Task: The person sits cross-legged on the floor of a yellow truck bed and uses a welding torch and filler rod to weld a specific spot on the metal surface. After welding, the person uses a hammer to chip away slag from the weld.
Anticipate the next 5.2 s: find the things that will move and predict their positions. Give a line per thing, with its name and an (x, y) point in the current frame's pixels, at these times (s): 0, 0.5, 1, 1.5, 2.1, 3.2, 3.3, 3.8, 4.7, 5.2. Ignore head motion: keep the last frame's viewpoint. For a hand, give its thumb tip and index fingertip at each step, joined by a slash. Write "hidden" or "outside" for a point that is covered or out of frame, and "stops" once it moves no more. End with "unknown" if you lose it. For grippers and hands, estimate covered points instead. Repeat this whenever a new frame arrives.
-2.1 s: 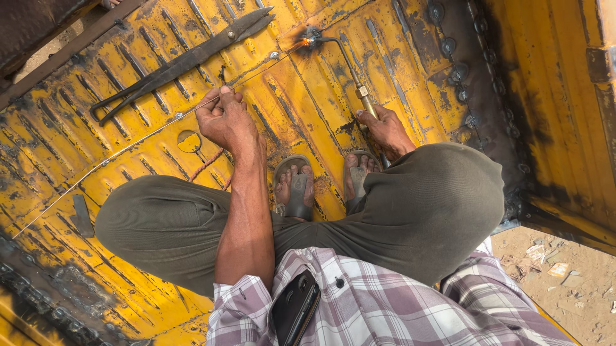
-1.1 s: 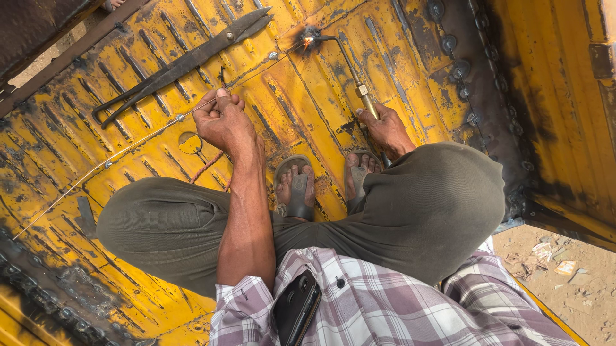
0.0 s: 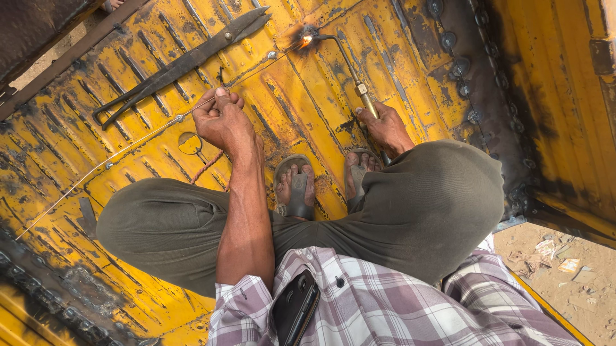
long thin metal filler rod: (145, 138) (146, 138) (151, 135) (152, 134) (151, 134) (154, 133) stops

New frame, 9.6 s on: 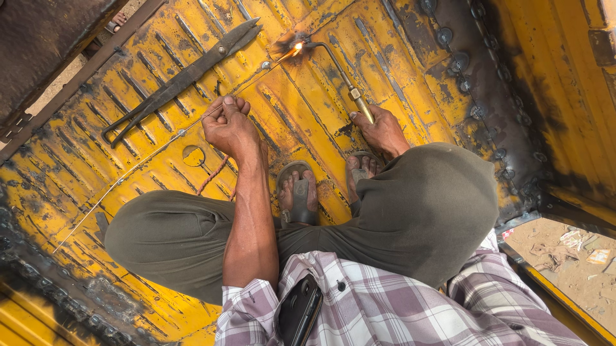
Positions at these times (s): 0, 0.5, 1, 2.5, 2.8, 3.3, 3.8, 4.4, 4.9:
long thin metal filler rod: (166, 143) (166, 143) (166, 143) (169, 141) (171, 140) (170, 141) (171, 141) (181, 141) (181, 142)
left hand: (226, 100)/(224, 100) (226, 99)/(224, 99) (226, 99)/(225, 98) (228, 98)/(225, 97) (228, 97)/(225, 96) (228, 97)/(226, 97) (226, 97)/(224, 98) (239, 96)/(237, 97) (240, 96)/(238, 96)

